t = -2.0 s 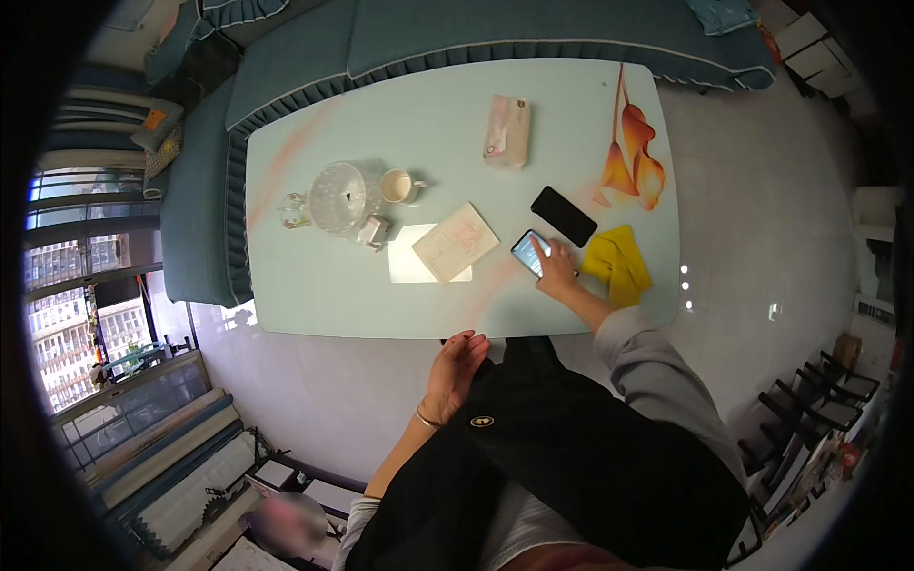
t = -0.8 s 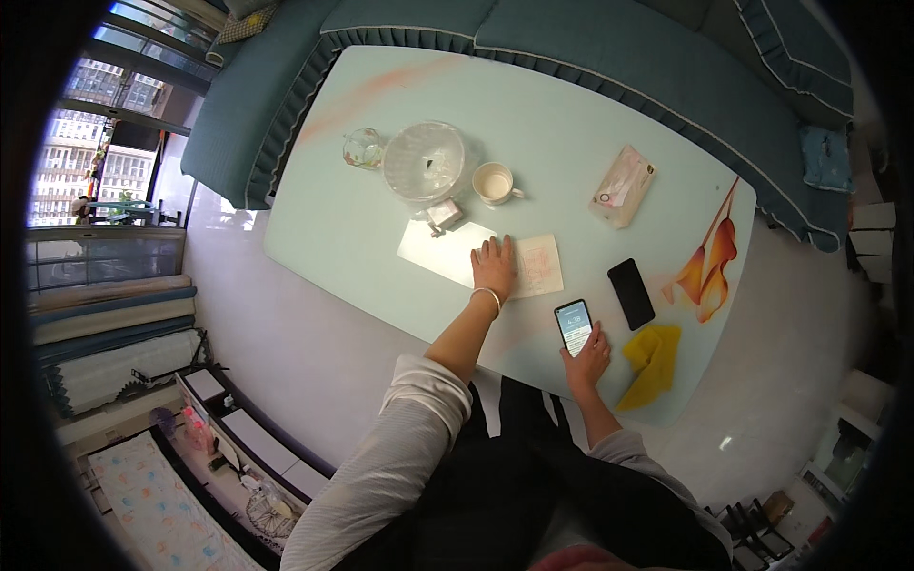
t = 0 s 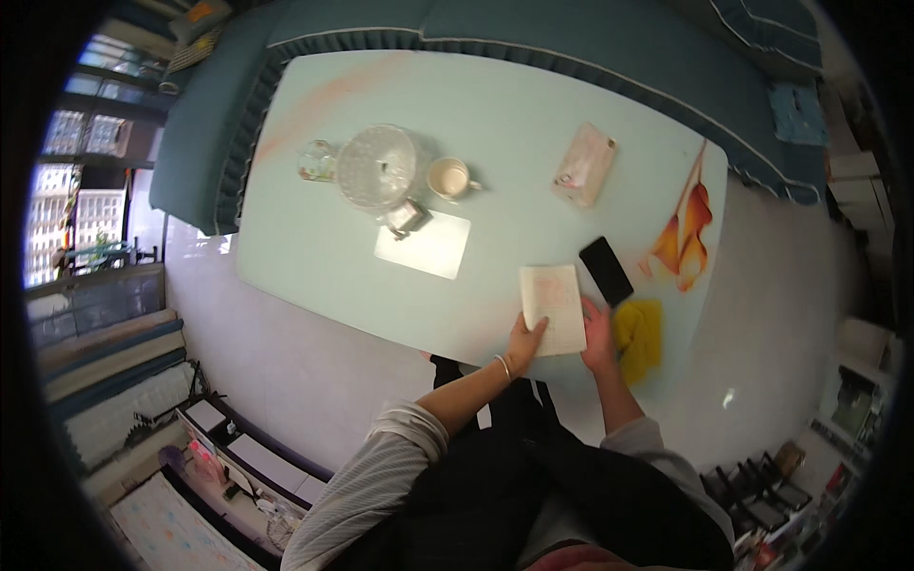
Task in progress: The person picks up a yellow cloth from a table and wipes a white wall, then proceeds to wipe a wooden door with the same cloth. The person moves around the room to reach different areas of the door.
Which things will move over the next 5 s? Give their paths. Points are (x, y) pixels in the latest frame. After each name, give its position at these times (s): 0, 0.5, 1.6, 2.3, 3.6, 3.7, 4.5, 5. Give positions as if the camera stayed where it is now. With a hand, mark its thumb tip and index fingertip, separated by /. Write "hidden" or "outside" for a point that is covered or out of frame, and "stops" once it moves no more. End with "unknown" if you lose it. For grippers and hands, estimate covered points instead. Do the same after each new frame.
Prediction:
left hand: (546, 317)/(541, 311) (549, 342)/(547, 344) (547, 338)/(544, 332) (552, 344)/(550, 337) (523, 326)/(521, 325) (522, 327)/(521, 326) (511, 312)/(514, 315) (519, 287)/(523, 287)
right hand: (588, 310)/(578, 299) (576, 321)/(579, 303) (565, 316)/(574, 304) (566, 313)/(572, 304) (579, 307)/(584, 299) (578, 295)/(582, 288) (607, 155)/(612, 157) (649, 175)/(644, 177)

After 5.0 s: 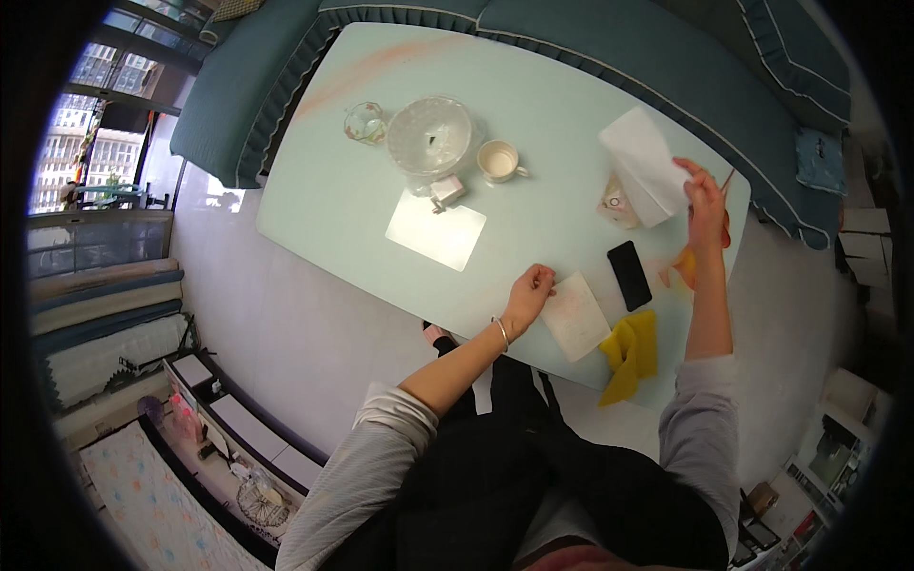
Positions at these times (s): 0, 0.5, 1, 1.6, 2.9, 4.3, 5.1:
yellow and grey cloth: (630, 354) (630, 354) (630, 354) (642, 348) (409, 433) (380, 556) (442, 528)
white tissue sheet: (646, 166) (629, 267) (632, 275) stops
left hand: (551, 274)/(554, 276) (582, 277)/(581, 275) (586, 291)/(584, 289) (537, 319)/(537, 317) (435, 383)/(449, 375) unknown
right hand: (690, 185)/(686, 186) (649, 283)/(648, 288) (649, 291)/(652, 298) (624, 356)/(639, 348) (475, 420)/(473, 396) (411, 480)/(429, 453) (467, 447)/(473, 422)

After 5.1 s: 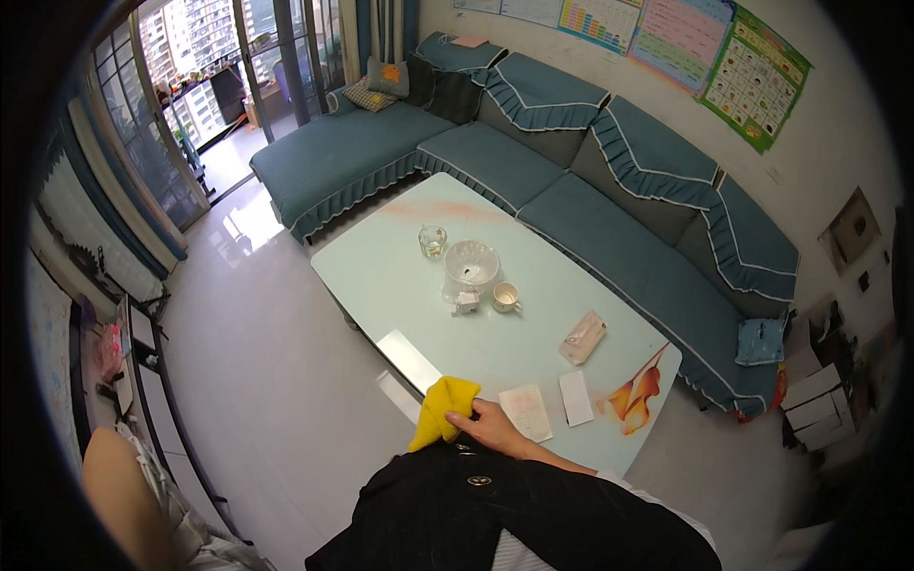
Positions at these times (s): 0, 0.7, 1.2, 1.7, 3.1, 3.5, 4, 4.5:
yellow and grey cloth: (444, 408) (389, 420) (356, 422) (235, 486) outside hidden hidden hidden
left hand: (461, 435)/(457, 428) outside/(143, 542) (274, 485)/(277, 477) (240, 491)/(238, 477) outside unknown
right hand: (448, 418)/(453, 413) (397, 419)/(404, 420) (361, 416)/(368, 415) (234, 479)/(227, 473) outside outside unknown

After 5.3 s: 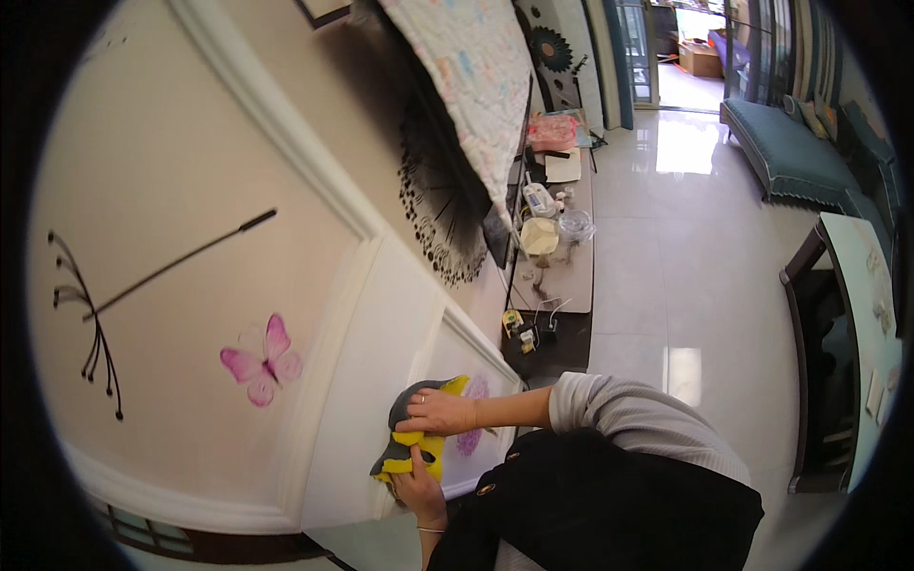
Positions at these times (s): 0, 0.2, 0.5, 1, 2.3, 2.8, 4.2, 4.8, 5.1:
yellow and grey cloth: (414, 431) (428, 371) (440, 307) (450, 338) (436, 354) (470, 348) (500, 463) (482, 493) (454, 500)
left hand: (419, 458)/(413, 443) (431, 399)/(428, 374) (453, 324)/(455, 297) (462, 359)/(464, 333) (443, 393)/(449, 358) (486, 356)/(476, 346) (510, 472)/(504, 457) (496, 509)/(481, 501) (445, 512)/(439, 507)
right hand: (423, 429)/(398, 425) (441, 368)/(419, 355) (449, 307)/(440, 284) (457, 345)/(460, 322) (446, 341)/(448, 316) (475, 341)/(469, 323) (501, 466)/(506, 463) (485, 491)/(484, 481) (468, 498)/(464, 485)

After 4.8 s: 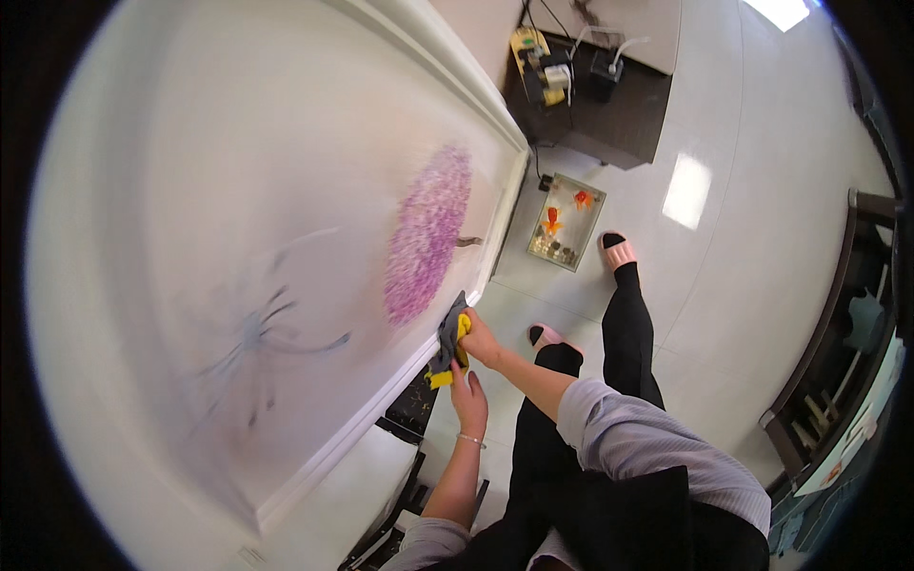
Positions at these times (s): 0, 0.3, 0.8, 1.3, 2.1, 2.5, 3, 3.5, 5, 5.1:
yellow and grey cloth: (451, 340) (403, 381) (254, 547) (215, 504) hidden hidden hidden hidden hidden hidden
left hand: (470, 373)/(449, 356) (387, 408)/(381, 389) outside/(202, 551) (234, 511)/(185, 492) unknown
right hand: (456, 335)/(456, 316) (425, 378)/(419, 352) (290, 534)/(259, 505) (258, 513)/(213, 511) unknown

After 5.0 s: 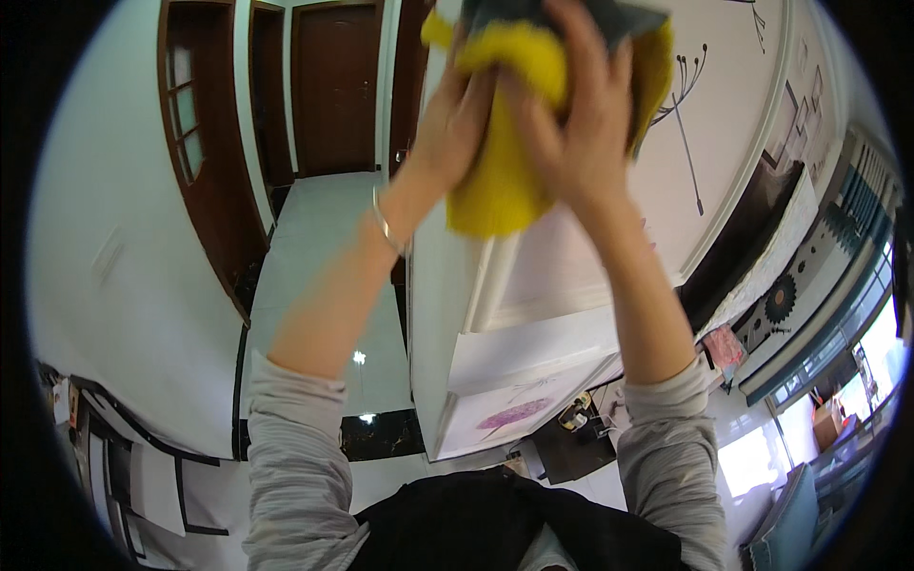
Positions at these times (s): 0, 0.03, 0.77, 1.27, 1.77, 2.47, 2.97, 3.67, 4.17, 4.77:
yellow and grey cloth: (521, 100) (524, 89) (485, 310) (473, 263) (534, 34) (442, 209) (462, 28) (433, 308) (432, 280) (445, 232)
left hand: (482, 89)/(476, 54) (498, 39)/(489, 10) (451, 333)/(452, 305) (480, 281)/(433, 216) outside (457, 240)/(458, 189) outside (445, 325)/(456, 288) (450, 266)/(464, 261) (456, 242)/(464, 198)
right hand: (521, 109)/(540, 32) (537, 54)/outside (461, 340)/(452, 310) (474, 298)/(475, 240) outside (442, 228)/(430, 202) (460, 9)/outside (432, 340)/(436, 313) (440, 324)/(436, 290) (439, 309)/(450, 270)

